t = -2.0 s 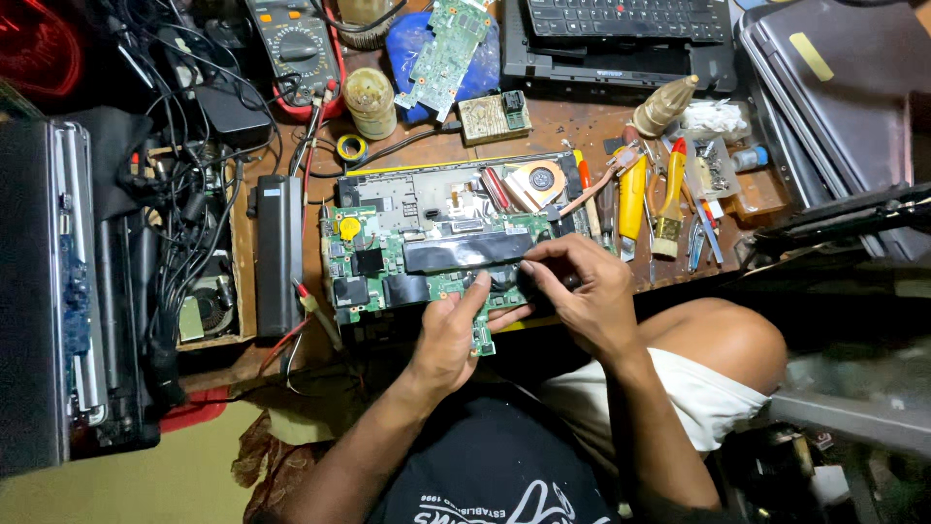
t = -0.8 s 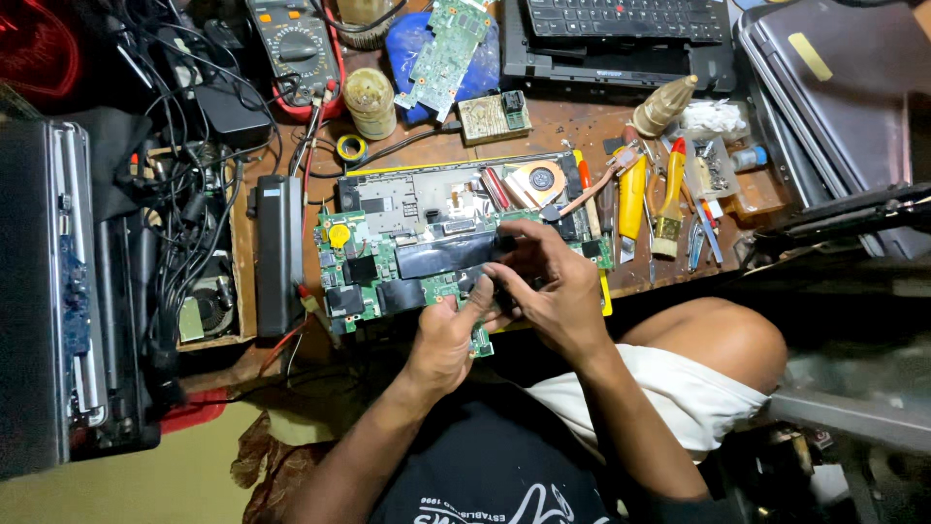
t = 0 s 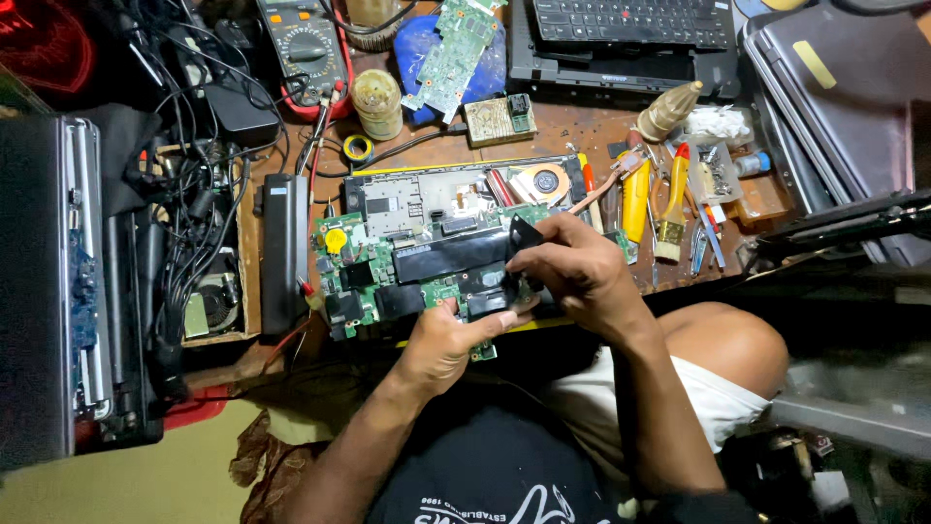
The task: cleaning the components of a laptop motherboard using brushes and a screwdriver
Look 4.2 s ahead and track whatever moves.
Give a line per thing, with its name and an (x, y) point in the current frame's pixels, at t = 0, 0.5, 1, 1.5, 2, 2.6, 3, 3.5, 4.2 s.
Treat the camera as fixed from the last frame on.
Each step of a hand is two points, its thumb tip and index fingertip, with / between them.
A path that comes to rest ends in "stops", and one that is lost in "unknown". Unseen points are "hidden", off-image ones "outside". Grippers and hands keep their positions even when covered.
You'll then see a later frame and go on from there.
left hand: (509, 316)/(503, 299) (513, 303)/(479, 290) (513, 299)/(507, 290) (498, 277)/(483, 294) (508, 286)/(513, 298) (489, 269)/(505, 287) (492, 273)/(516, 292) (518, 296)/(483, 302) (531, 302)/(506, 301)
right hand: (530, 260)/(511, 266) (527, 248)/(517, 258) (537, 263)/(521, 244) (542, 269)/(536, 258) (521, 242)/(515, 213) (512, 279)/(503, 269) (548, 294)/(522, 273) (521, 237)/(531, 231) (513, 228)/(520, 212)

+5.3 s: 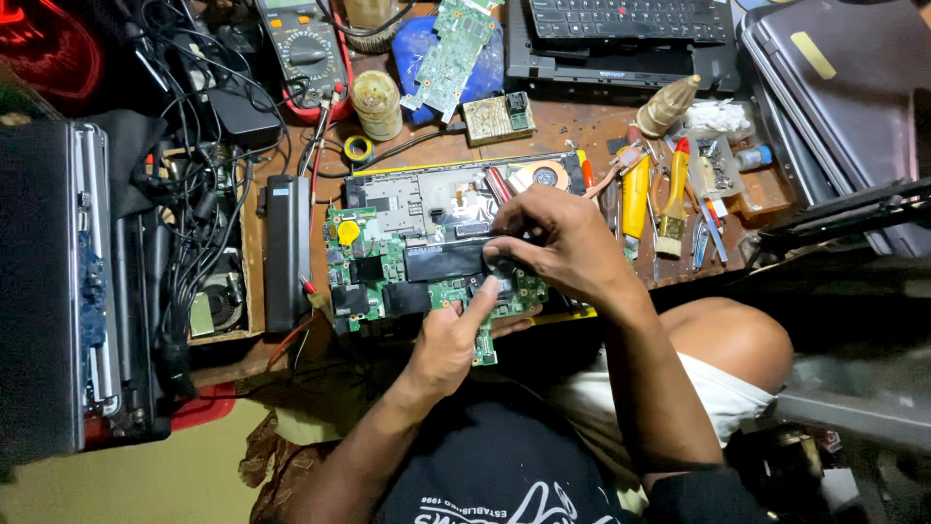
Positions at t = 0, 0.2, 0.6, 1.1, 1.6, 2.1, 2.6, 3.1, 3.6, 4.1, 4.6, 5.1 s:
green laptop motherboard: (458, 269) (450, 268) (429, 255) (437, 265) (434, 263) (424, 256) (445, 266) (443, 264) (404, 257) (412, 261) (413, 256) (438, 249)
left hand: (490, 271)/(506, 274) (484, 264)/(495, 274) (455, 262)/(484, 265) (471, 268)/(489, 277) (446, 249)/(482, 261) (448, 252)/(473, 267) (466, 263)/(488, 278) (505, 272)/(506, 297) (444, 256)/(461, 270) (450, 279)/(451, 275) (455, 260)/(486, 257) (479, 253)/(509, 248)
right hand: (489, 250)/(493, 226) (488, 232)/(512, 181) (538, 204)/(539, 189) (480, 237)/(476, 233) (465, 279)/(451, 228) (508, 272)/(511, 207) (467, 267)/(466, 261) (491, 251)/(465, 239) (648, 214)/(607, 210) (605, 230)/(577, 236) (668, 219)/(648, 221) (593, 244)/(611, 229)

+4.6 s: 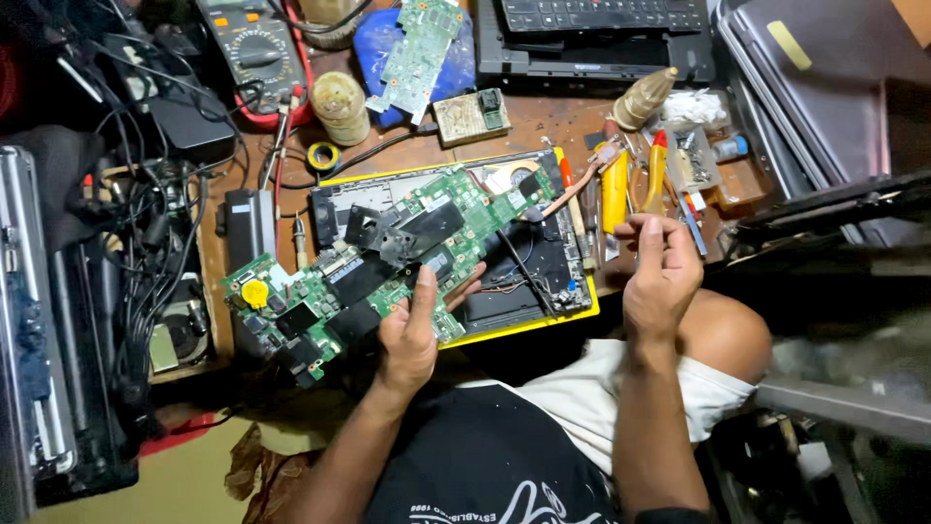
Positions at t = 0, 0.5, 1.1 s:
green laptop motherboard: (387, 271) (413, 260) (389, 253)
small wooden brush with orange tip: (576, 208) (576, 208) (643, 222)
left hand: (432, 272)/(464, 266) (456, 263)/(487, 255) (433, 252)/(463, 266)
right hand: (649, 220)/(628, 221) (572, 244)/(590, 228) (679, 235)/(652, 230)

